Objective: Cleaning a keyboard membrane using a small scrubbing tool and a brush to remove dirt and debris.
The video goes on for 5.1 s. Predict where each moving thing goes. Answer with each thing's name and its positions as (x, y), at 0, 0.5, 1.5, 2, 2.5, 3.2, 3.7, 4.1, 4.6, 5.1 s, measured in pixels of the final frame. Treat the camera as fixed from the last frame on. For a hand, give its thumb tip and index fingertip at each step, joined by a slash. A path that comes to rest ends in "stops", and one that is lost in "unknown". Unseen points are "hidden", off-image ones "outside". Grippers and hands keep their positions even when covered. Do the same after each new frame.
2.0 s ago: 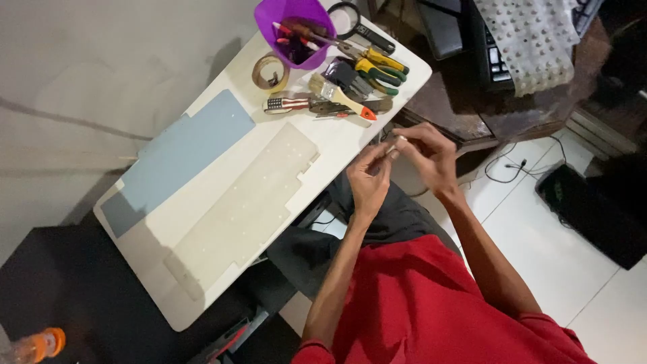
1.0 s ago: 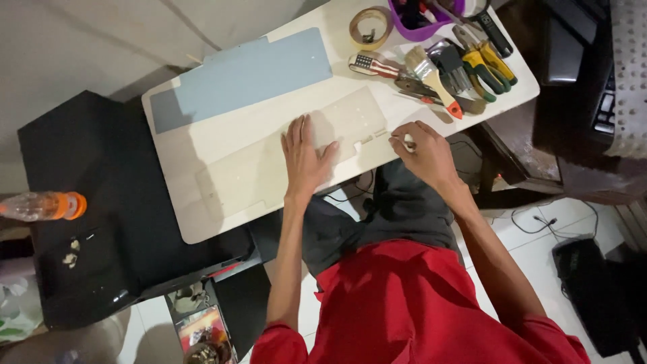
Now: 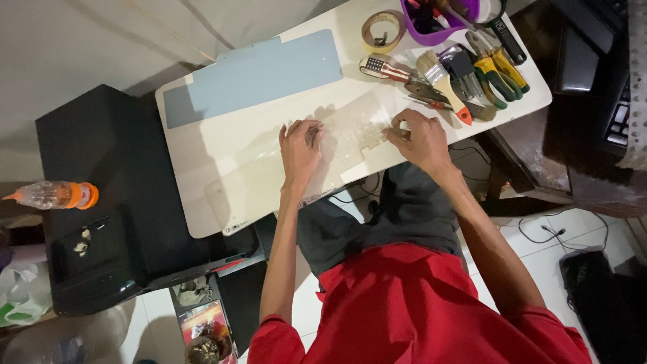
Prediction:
translucent keyboard membrane sheet: (301, 160) (301, 155) (299, 159) (296, 153) (293, 157) (287, 157) (288, 153) stops
paintbrush with orange-tipped handle: (444, 87) (444, 87) (444, 87) (442, 89) (427, 69) (365, 113) (335, 99) (354, 101) (358, 120) (383, 104)
left hand: (320, 132)/(322, 125) (322, 131)/(326, 126) (313, 138)/(319, 139) (302, 133)/(308, 134) (302, 141)/(316, 139) (303, 133)/(311, 137) (297, 137)/(312, 137) (302, 133)/(312, 136) (305, 131)/(312, 137) (315, 130)/(312, 137)
right hand: (386, 133)/(394, 126) (383, 136)/(387, 124) (399, 121)/(396, 109) (460, 113)/(466, 105) (438, 73)/(444, 55) (361, 104)/(365, 103) (341, 99)/(341, 105) (354, 108)/(352, 107) (355, 126)/(356, 126) (379, 109)/(390, 99)

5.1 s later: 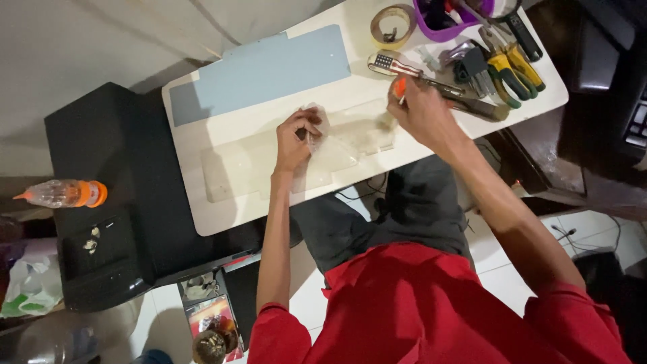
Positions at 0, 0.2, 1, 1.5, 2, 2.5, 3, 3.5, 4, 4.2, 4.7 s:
translucent keyboard membrane sheet: (297, 152) (298, 154) (298, 150) (299, 152) (298, 153) (302, 159) (307, 163) (314, 178) (312, 135) (324, 140) (316, 137)
paintbrush with orange-tipped handle: (393, 103) (362, 110) (409, 142) (402, 157) (410, 164) (394, 183) (396, 165) (381, 171) (379, 173) (379, 176) (377, 153)
left hand: (323, 129)/(319, 135) (318, 130)/(319, 136) (311, 130)/(322, 134) (314, 126)/(323, 131) (311, 134)/(321, 120) (319, 124)/(325, 158) (338, 155)/(333, 167) (347, 181)/(342, 192) (337, 172)/(334, 172) (333, 169)/(330, 170) (324, 156)/(326, 162)
right hand: (389, 108)/(401, 97) (364, 117)/(363, 113) (378, 149)/(361, 124) (356, 168)/(351, 131) (373, 155)/(367, 152) (360, 175)/(362, 177) (354, 158)/(354, 145) (352, 171)/(361, 168) (354, 169)/(353, 161) (350, 175)/(357, 175) (368, 129)/(365, 148)

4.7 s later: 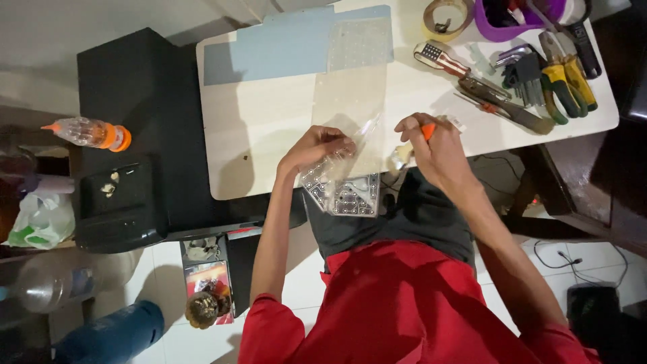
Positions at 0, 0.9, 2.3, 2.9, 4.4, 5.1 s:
translucent keyboard membrane sheet: (350, 119) (352, 115) (352, 111) (347, 109) (344, 106) (336, 109)
paintbrush with orange-tipped handle: (412, 146) (371, 174) (351, 180) (374, 190) (363, 162) (411, 172)
left hand: (355, 140)/(354, 147) (353, 138)/(353, 139) (346, 112)/(357, 108) (341, 114)/(352, 109) (339, 112)/(350, 108) (335, 130)/(355, 120)
right hand: (408, 120)/(400, 139) (376, 180)/(371, 172) (342, 184)/(340, 173) (375, 197)/(370, 188) (362, 164)/(354, 157) (370, 170)/(364, 152)

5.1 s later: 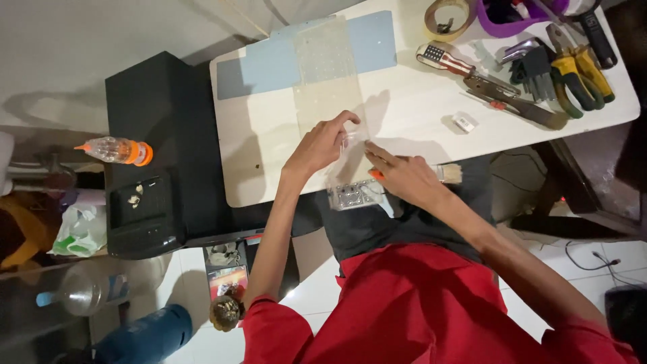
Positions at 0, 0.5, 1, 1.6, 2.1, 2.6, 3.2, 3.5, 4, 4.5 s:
translucent keyboard membrane sheet: (339, 116) (344, 115) (344, 116) (352, 121) (349, 121) (344, 123) (340, 132) (338, 133) stops
paintbrush with orange-tipped handle: (417, 174) (418, 167) (412, 162) (421, 151) (410, 158) (408, 173) (380, 140) (392, 107) (403, 72) (404, 92)
left hand: (340, 136)/(359, 126) (333, 155)/(354, 125) (335, 167)/(343, 146) (332, 139)/(349, 125) (345, 117)/(346, 115) (356, 117)/(353, 119) (345, 129)/(348, 134) (340, 128)/(342, 134) (337, 128)/(338, 137) (336, 136)/(337, 139)
right hand: (375, 173)/(369, 156) (373, 165)/(373, 150) (366, 165)/(367, 140) (373, 155)/(379, 143) (378, 161)/(362, 142) (368, 173)/(353, 143) (374, 137)/(373, 138) (388, 111)/(384, 105) (397, 81)/(401, 71) (401, 99)/(397, 87)

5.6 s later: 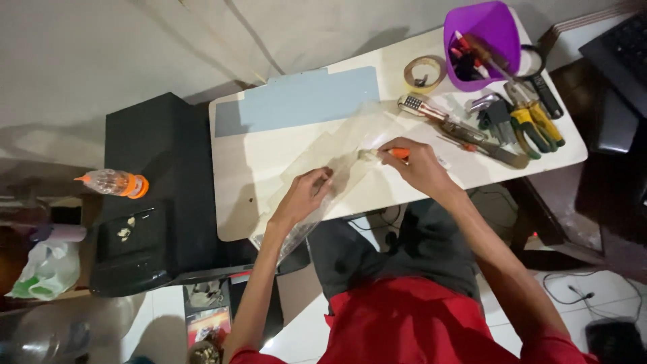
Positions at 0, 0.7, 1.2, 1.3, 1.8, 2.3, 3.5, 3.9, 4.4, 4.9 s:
paintbrush with orange-tipped handle: (383, 154) (405, 129) (377, 154) (363, 175) (372, 158) (383, 131) (403, 146) (409, 115) (376, 159) (360, 157)
left hand: (334, 180)/(333, 181) (329, 184)/(331, 176) (324, 183)/(328, 169) (325, 183)/(327, 169) (319, 182)/(324, 168) (321, 182)/(327, 172) (322, 181)/(327, 172) (321, 181)/(325, 170) (310, 169)/(318, 164) (309, 174)/(313, 170)
right hand: (382, 158)/(378, 153) (397, 138)/(394, 129) (378, 160)/(374, 154) (365, 181)/(359, 174) (368, 162)/(365, 155) (382, 132)/(377, 130) (404, 149)/(401, 145) (413, 119)/(406, 117) (373, 164)/(369, 159) (355, 160)/(352, 154)

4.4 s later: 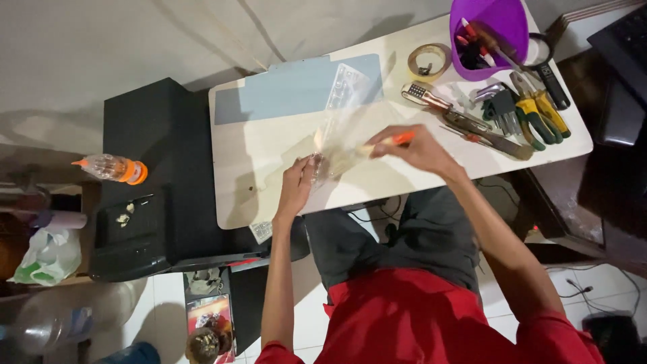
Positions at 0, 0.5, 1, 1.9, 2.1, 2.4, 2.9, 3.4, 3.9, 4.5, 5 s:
translucent keyboard membrane sheet: (315, 160) (315, 156) (315, 158) (327, 159) (329, 156) (330, 155) (335, 155) stops
paintbrush with orange-tipped handle: (378, 147) (361, 145) (358, 150) (355, 156) (370, 114) (363, 118) (355, 118) (351, 136) (344, 137) (336, 134) (352, 112)
left hand: (311, 157)/(319, 152) (310, 162)/(314, 159) (310, 116)/(316, 118) (316, 127)/(325, 109) (311, 127)/(319, 110) (312, 129)/(318, 111) (315, 130)/(317, 110) (303, 130)/(307, 118) (305, 138)/(309, 130) (304, 128)/(304, 119) (299, 128)/(307, 114)
right hand: (375, 152)/(370, 147) (356, 148)/(354, 141) (359, 154)/(354, 149) (349, 159)/(344, 154) (371, 119)/(366, 113) (364, 122)/(360, 116) (354, 121)/(349, 115) (347, 140)/(344, 131) (342, 141)/(338, 134) (333, 142)/(326, 132) (345, 114)/(343, 105)

